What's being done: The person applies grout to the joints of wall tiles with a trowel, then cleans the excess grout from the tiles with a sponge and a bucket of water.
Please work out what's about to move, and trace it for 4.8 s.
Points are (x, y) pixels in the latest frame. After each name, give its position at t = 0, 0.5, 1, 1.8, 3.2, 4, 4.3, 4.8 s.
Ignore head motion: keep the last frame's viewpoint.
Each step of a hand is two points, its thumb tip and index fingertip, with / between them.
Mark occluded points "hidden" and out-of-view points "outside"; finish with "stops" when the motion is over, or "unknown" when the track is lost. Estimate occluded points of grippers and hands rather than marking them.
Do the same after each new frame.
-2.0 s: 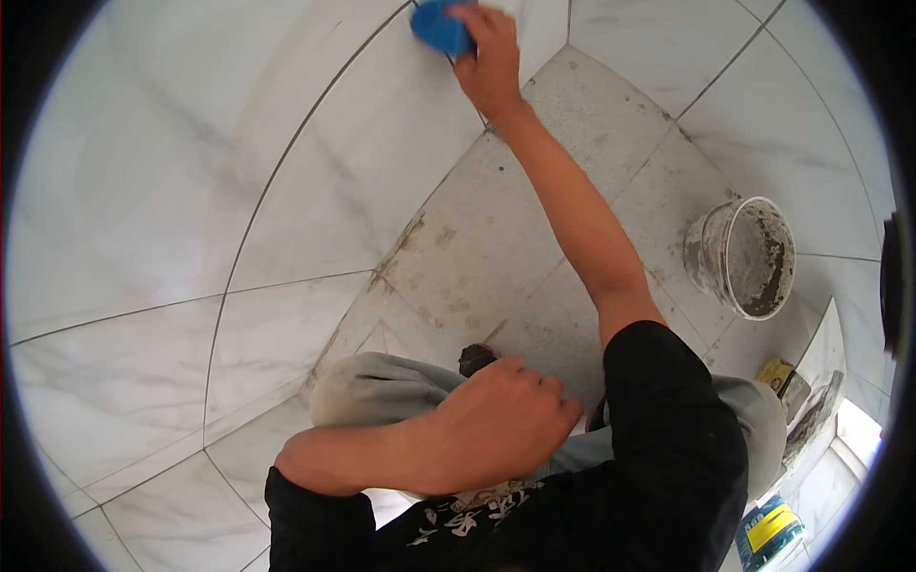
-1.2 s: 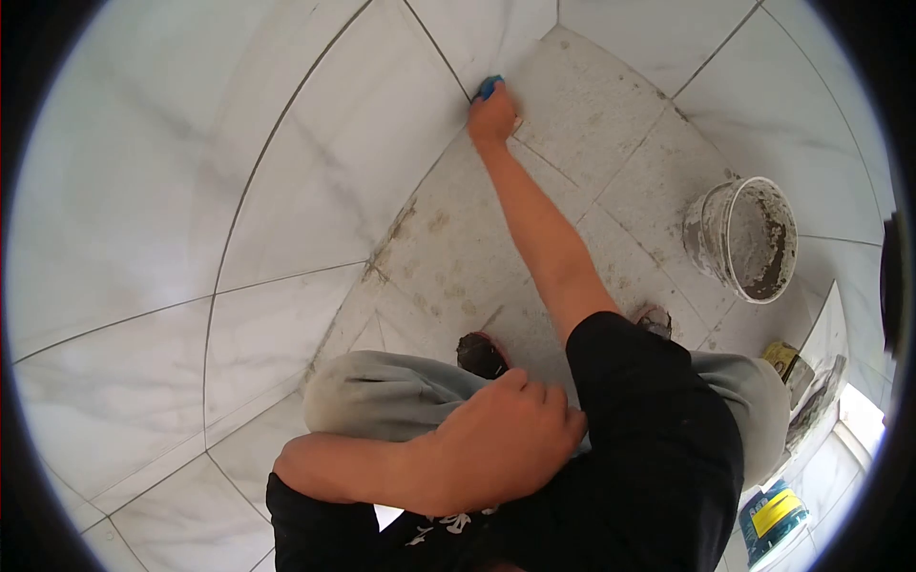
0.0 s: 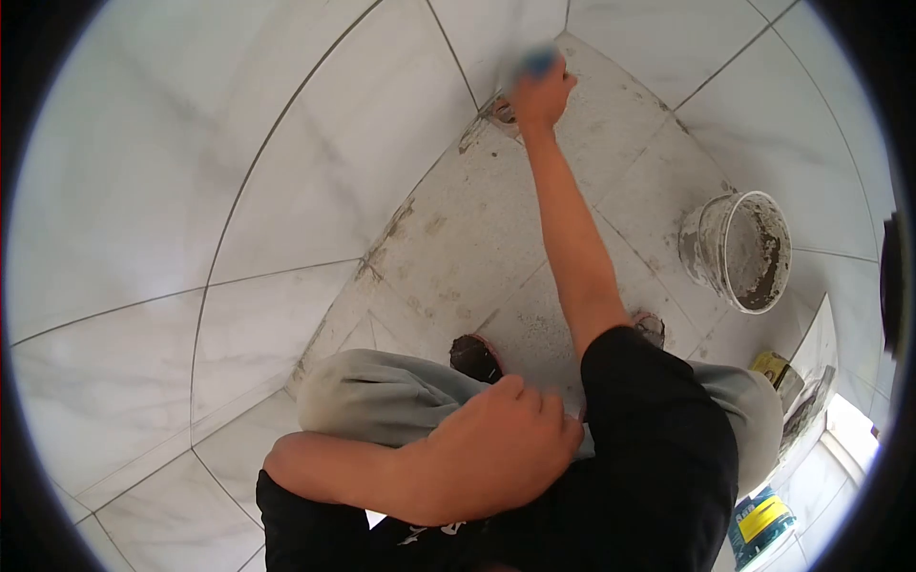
blue sponge: (537, 66) (496, 93) (512, 96) (477, 113) (490, 92) (458, 79) outside outside
left hand: (539, 453)/(545, 430) (530, 476)/(540, 450) (537, 468)/(542, 450) (562, 479)/(554, 463) (550, 486)/(555, 466) (541, 491)/(535, 477) (540, 489)/(534, 475) (543, 472)/(538, 459)
right hand: (520, 77)/(549, 62) (477, 104)/(505, 82) (507, 104)/(526, 94) (460, 120)/(479, 104) (499, 106)/(501, 103) (459, 70)/(458, 69) outside (445, 18)/outside

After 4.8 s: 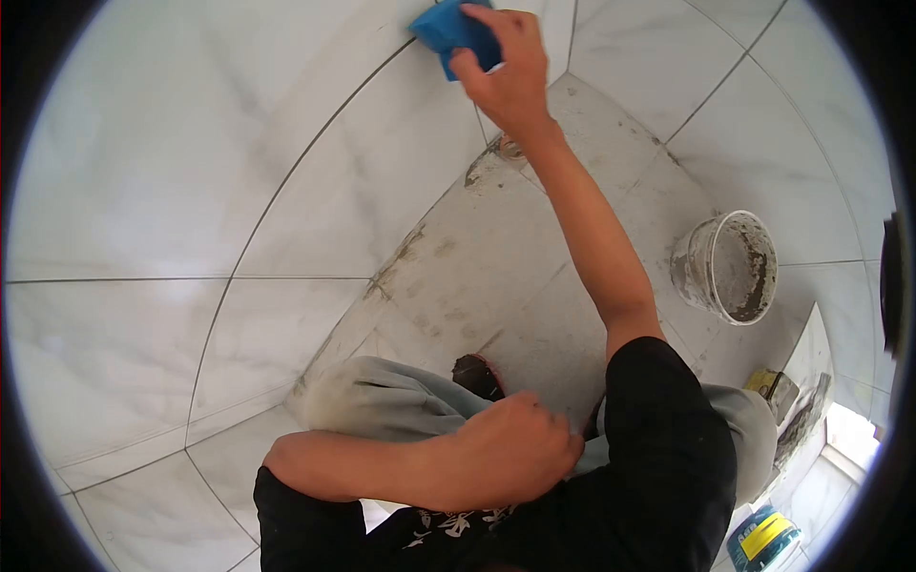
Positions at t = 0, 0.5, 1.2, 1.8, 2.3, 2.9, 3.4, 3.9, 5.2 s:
blue sponge: (457, 34) (492, 40) (488, 137) outside hidden outside hidden hidden hidden
left hand: (548, 459)/(543, 447) (554, 458)/(549, 446) (551, 456)/(552, 443) (559, 456)/(563, 447) (571, 423)/(576, 407) (575, 399)/(577, 390) (574, 300)/(578, 306) (358, 311)/(354, 289) (657, 225)/(664, 227)
right hand: (470, 58)/(470, 26) (502, 52)/(506, 21) (494, 132)/(497, 133) outside unknown

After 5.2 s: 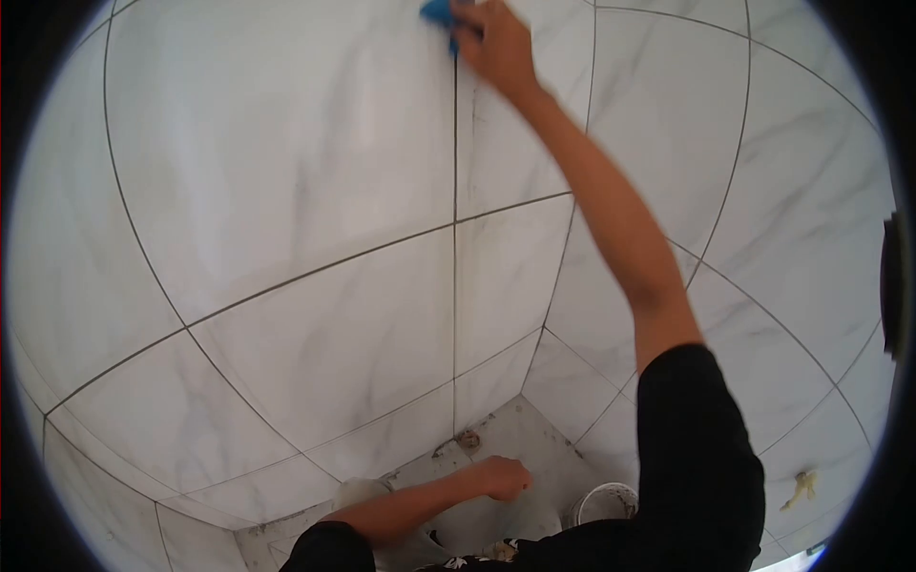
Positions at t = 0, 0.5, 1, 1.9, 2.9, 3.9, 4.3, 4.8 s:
blue sponge: (445, 20) outside outside (537, 5) outside outside outside (658, 507)
right hand: (461, 38)/(453, 13) outside (436, 45)/(433, 28) (543, 12)/(545, 5) outside outside outside (671, 503)/(665, 497)

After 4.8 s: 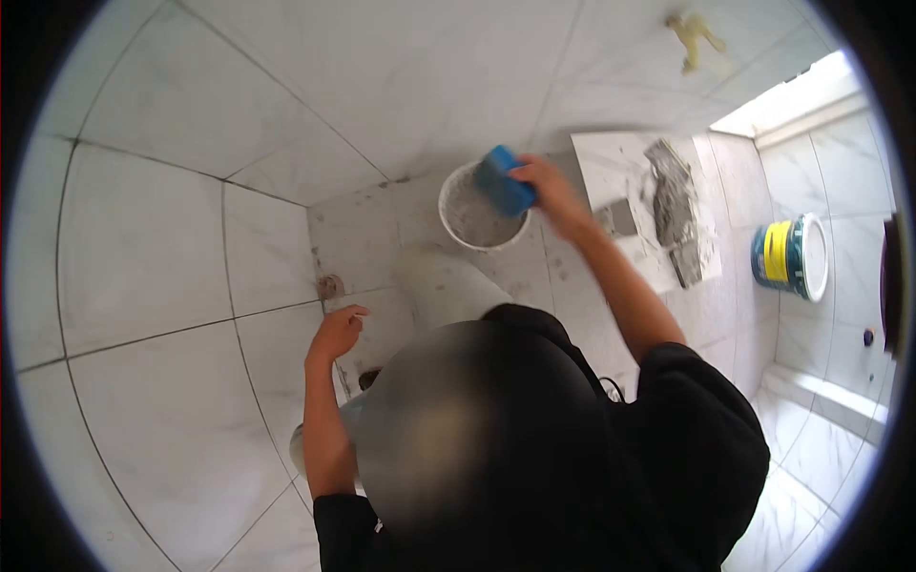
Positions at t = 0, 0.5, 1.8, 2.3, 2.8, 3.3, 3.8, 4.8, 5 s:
blue sponge: (505, 182) (492, 205) hidden hidden hidden hidden hidden hidden hidden
metal putty knife: (614, 220) (614, 220) (603, 221) (602, 240) (588, 241) (652, 223) (628, 197) (363, 246) (352, 275)
rectangular grout float: (687, 263) (687, 263) (720, 236) (695, 226) (689, 223) (711, 225) (674, 193) (419, 173) (404, 178)
left hand: (356, 322)/(365, 314) (367, 304)/(375, 291) (588, 219)/(582, 219) (590, 233)/(586, 225) (575, 232)/(570, 224) (639, 208)/(640, 211) (612, 183)/(614, 176) (328, 249)/(339, 229) (320, 282)/(323, 260)
right hand: (510, 171)/(499, 165) (551, 211)/(564, 199) (735, 241)/(718, 229) (700, 246)/(696, 212) (705, 240)/(688, 220) (733, 237)/(708, 212) (674, 225)/(673, 185) (436, 160)/(407, 167) (407, 168)/(387, 169)

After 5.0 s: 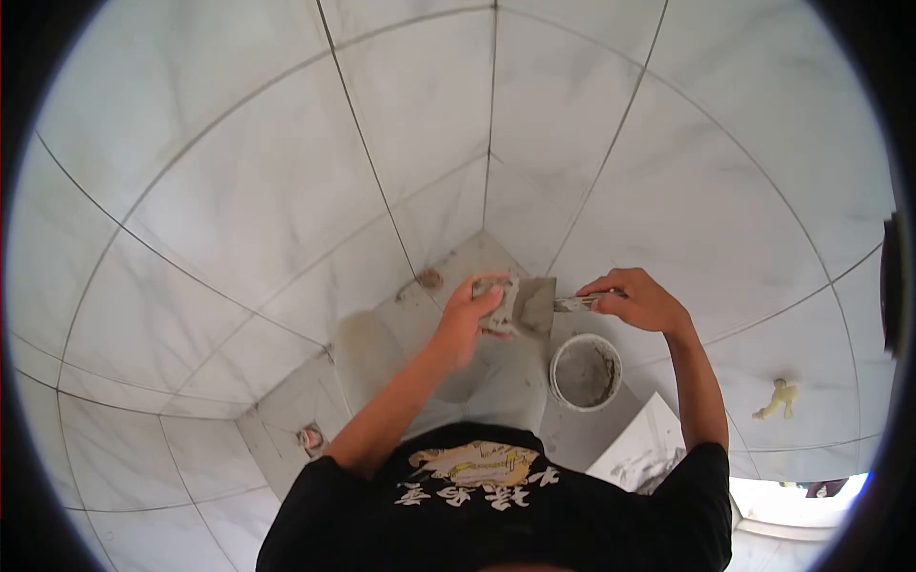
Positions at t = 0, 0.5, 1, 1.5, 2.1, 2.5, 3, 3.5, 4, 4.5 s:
metal putty knife: (518, 306) (437, 246) (398, 203) (426, 323) (427, 321) (421, 317) (420, 319) (424, 317) (420, 317) (434, 323)
rectangular grout float: (582, 302) (525, 270) (453, 100) hidden hidden hidden hidden hidden hidden hidden
left hand: (497, 285)/(504, 278) (404, 227)/(424, 222) (374, 196)/(393, 190) (422, 320)/(425, 307) (420, 322)/(429, 318) (414, 314)/(424, 311) (413, 326)/(418, 311) (421, 330)/(422, 317) (417, 325)/(421, 313) (423, 328)/(433, 321)
right hand: (600, 303)/(587, 290) (548, 306)/(529, 232) (470, 108)/(444, 72) unknown

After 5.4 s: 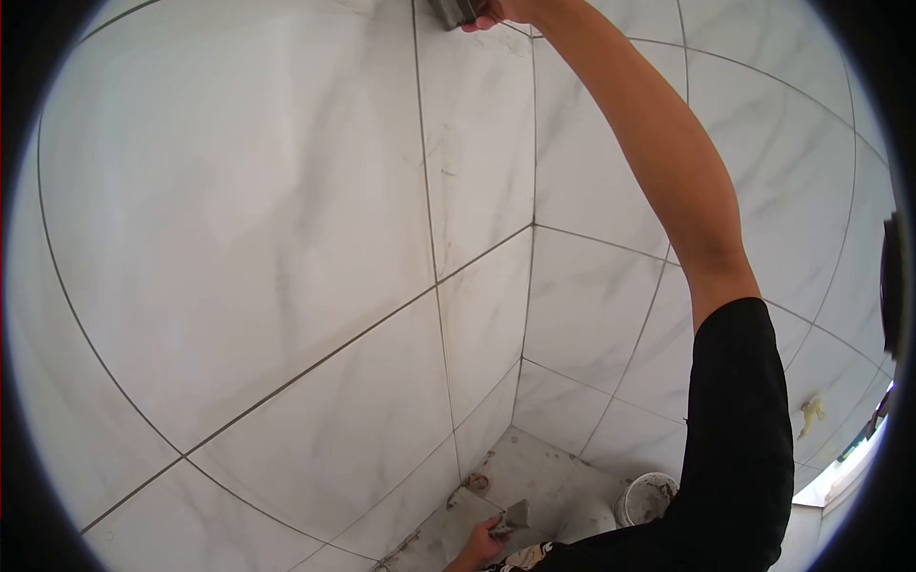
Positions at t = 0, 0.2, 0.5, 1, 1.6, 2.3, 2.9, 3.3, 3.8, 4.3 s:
metal putty knife: (511, 519) (510, 519) (508, 519) (506, 517) (510, 515) (503, 514) (503, 509) (506, 512) (501, 505) (493, 505)
rectangular grout float: (455, 11) (450, 11) (443, 11) (441, 2) (513, 37) (550, 30) (520, 36) (550, 29) (540, 40) (536, 31)

